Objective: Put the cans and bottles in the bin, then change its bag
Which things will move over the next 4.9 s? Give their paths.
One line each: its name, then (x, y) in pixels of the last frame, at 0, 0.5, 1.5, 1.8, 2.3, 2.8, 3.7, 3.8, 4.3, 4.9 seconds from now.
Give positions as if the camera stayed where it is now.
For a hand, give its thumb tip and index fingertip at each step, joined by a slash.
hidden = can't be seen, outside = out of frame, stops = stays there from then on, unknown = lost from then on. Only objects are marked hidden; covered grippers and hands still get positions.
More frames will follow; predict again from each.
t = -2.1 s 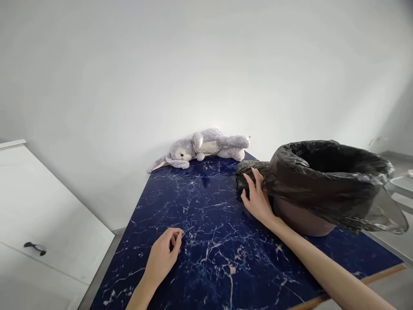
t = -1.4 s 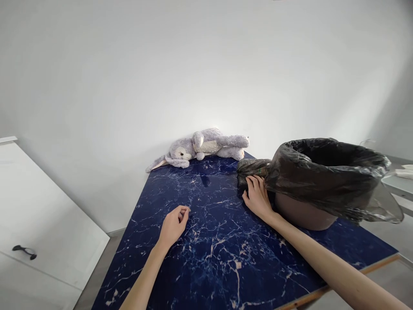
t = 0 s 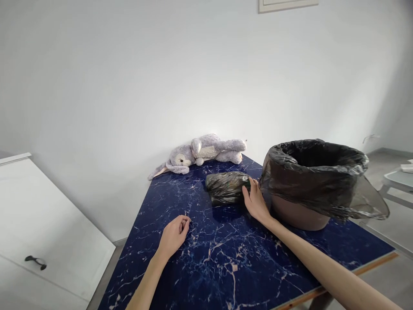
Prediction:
black plastic bag: (227, 188) (210, 193) (211, 196) (208, 197) (201, 196) (201, 202) (197, 209) (197, 209) (199, 208) (200, 206)
left hand: (189, 221)/(191, 223) (191, 221)/(192, 222) (199, 224)/(210, 214) (194, 217)/(196, 213) (185, 213)/(184, 208) (194, 217)/(194, 218) (191, 224)/(195, 221) (205, 233)/(210, 235) (200, 226)/(198, 236) (202, 226)/(206, 218)
right hand: (244, 187)/(248, 177) (232, 201)/(228, 202) (223, 222)/(216, 222) (224, 219)/(215, 212) (225, 216)/(216, 208) (219, 232)/(210, 219) (216, 231)/(216, 245) (217, 222)/(217, 240) (230, 214)/(221, 197) (224, 216)/(213, 211)

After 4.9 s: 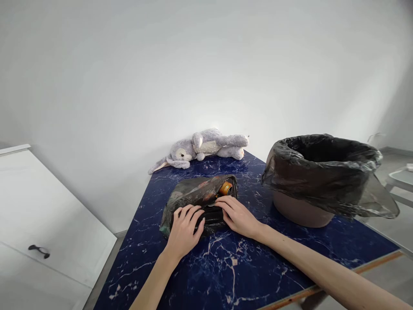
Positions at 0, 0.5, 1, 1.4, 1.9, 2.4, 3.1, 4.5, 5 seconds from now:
black plastic bag: (200, 201) (199, 205) (194, 206) (179, 213) (186, 212) (186, 211) (193, 214) (203, 220) (203, 221)
orange soda can: hidden (210, 200) (198, 205) (200, 215) (203, 224) (205, 219) (208, 226) (144, 207) (145, 213)
left hand: (202, 220)/(205, 213) (197, 215)/(195, 201) (199, 216)/(198, 202) (203, 221)/(199, 206) (210, 232)/(206, 221) (206, 225)/(203, 210) (211, 238)/(208, 212) (152, 199)/(133, 202) (153, 201)/(137, 207)
right hand: (224, 211)/(213, 206) (231, 202)/(229, 186) (225, 212)/(218, 196) (221, 227)/(208, 213) (216, 227)/(213, 220) (220, 211)/(220, 213) (219, 212)/(223, 210) (234, 193)/(238, 200) (236, 191)/(240, 190)

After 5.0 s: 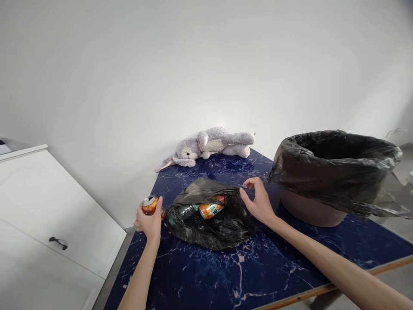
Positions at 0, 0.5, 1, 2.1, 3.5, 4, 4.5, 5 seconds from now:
black plastic bag: (209, 217) (207, 210) (206, 214) (200, 208) (203, 215) (203, 215) (205, 213) (207, 209)
orange soda can: (212, 208) (210, 208) (214, 205) (221, 211) (143, 220) (144, 223) stops
left hand: (161, 198)/(146, 203) (194, 210)/(196, 207) (209, 220)/(205, 203) (218, 231)/(216, 212) (157, 217)/(138, 217) (157, 218)/(140, 221) (170, 225)/(157, 220) (179, 223)/(171, 211)
right hand: (243, 188)/(246, 187) (225, 227)/(206, 218) (224, 211)/(217, 195) (223, 219)/(212, 207) (226, 212)/(221, 201) (227, 211)/(220, 205) (222, 233)/(209, 234) (229, 208)/(227, 200)

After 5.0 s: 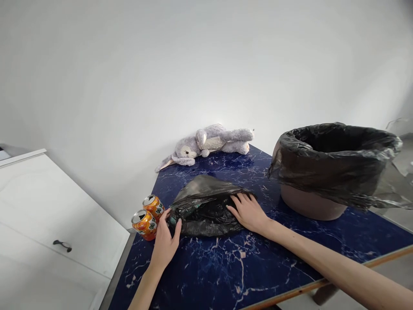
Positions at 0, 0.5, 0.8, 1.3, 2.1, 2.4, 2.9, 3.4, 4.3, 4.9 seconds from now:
black plastic bag: (208, 208) (213, 208) (215, 204) (216, 206) (218, 211) (217, 210) (215, 213) (222, 223) (218, 216) (215, 214)
clear bottle with teal cap: hidden hidden hidden hidden hidden hidden (226, 206) (211, 212) (122, 253) (122, 253)
left hand: (180, 222)/(172, 210) (182, 224)/(178, 215) (192, 234)/(189, 217) (195, 237)/(194, 222) (196, 242)/(196, 225) (197, 242)/(198, 224) (193, 236)/(194, 222) (192, 239)/(194, 225) (196, 249)/(196, 243) (190, 242)/(189, 247)
right hand: (229, 206)/(227, 197) (225, 212)/(219, 211) (223, 220)/(211, 220) (220, 232)/(210, 227) (226, 233)/(205, 234) (224, 230)/(210, 234) (225, 205)/(223, 201) (219, 202)/(218, 189) (98, 248)/(101, 228) (206, 227)/(195, 226)

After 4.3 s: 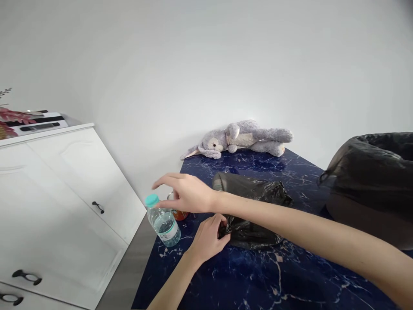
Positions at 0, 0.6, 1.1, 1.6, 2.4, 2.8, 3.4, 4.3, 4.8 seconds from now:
black plastic bag: (253, 208) (252, 205) (253, 205) (252, 206) (258, 223) (260, 213) (254, 216) (288, 239) (306, 241)
clear bottle with teal cap: hidden hidden (222, 211) (223, 211) (213, 188) (188, 211) (187, 207) stops
left hand: (226, 234)/(227, 228) (223, 226)/(222, 230) (213, 225)/(216, 212) (215, 221)/(218, 219) (229, 236)/(231, 235) (231, 242)/(232, 237) (227, 242)/(227, 244) (248, 229)/(245, 214) (250, 226)/(246, 203)
right hand: (154, 208)/(154, 191) (242, 215)/(229, 212) (228, 218)/(221, 210) (228, 207)/(227, 211) (216, 174)/(216, 164) (180, 199)/(182, 190) (258, 220)/(242, 204) (345, 231)/(310, 209) (299, 249)/(289, 220)

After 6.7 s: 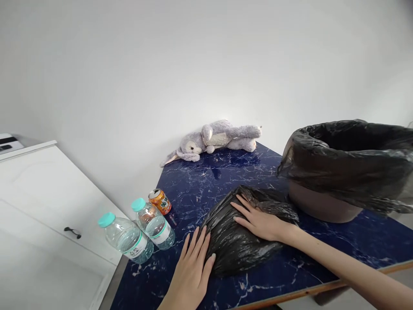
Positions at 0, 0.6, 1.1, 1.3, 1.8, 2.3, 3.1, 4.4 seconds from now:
black plastic bag: (244, 231) (248, 226) (250, 234) (251, 236) (252, 228) (252, 245) (263, 214) (260, 170)
left hand: (211, 259)/(213, 232) (205, 275)/(212, 271) (239, 282)/(245, 253) (246, 268)/(245, 233) (247, 272)/(246, 237) (229, 262)/(220, 226) (253, 239)/(252, 212) (222, 217)/(220, 205)
right hand: (236, 221)/(230, 204) (250, 282)/(228, 247) (245, 228)/(234, 237) (251, 219)/(244, 213) (261, 278)/(239, 239) (266, 234)/(265, 247) (245, 240)/(241, 216) (248, 186)/(251, 180)

